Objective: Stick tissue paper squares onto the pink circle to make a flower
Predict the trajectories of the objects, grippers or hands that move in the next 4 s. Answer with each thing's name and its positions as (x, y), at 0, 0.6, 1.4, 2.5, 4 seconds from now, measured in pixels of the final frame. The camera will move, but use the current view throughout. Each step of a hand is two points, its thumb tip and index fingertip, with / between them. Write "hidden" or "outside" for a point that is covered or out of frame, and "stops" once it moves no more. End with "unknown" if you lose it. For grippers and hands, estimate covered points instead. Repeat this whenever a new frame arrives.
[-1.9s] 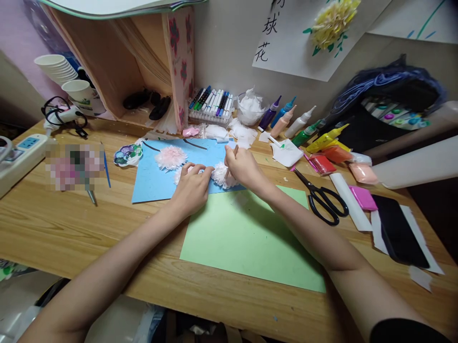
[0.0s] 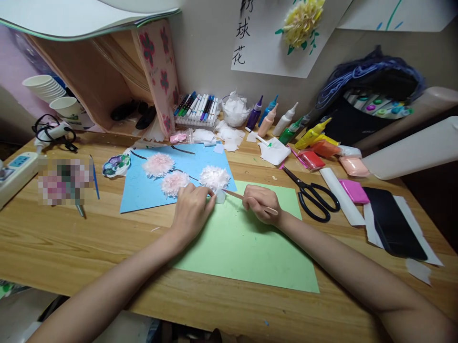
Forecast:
thin wooden stick: (249, 201) (238, 202) (238, 200) (246, 184) (228, 199)
left hand: (214, 197)/(211, 198) (212, 192)/(210, 194) (198, 186)/(199, 187) (196, 186)/(198, 185) (208, 185)/(206, 187)
right hand: (249, 198)/(249, 212) (235, 204)/(237, 213) (233, 198)/(236, 209) (243, 170)/(243, 191) (224, 195)/(231, 209)

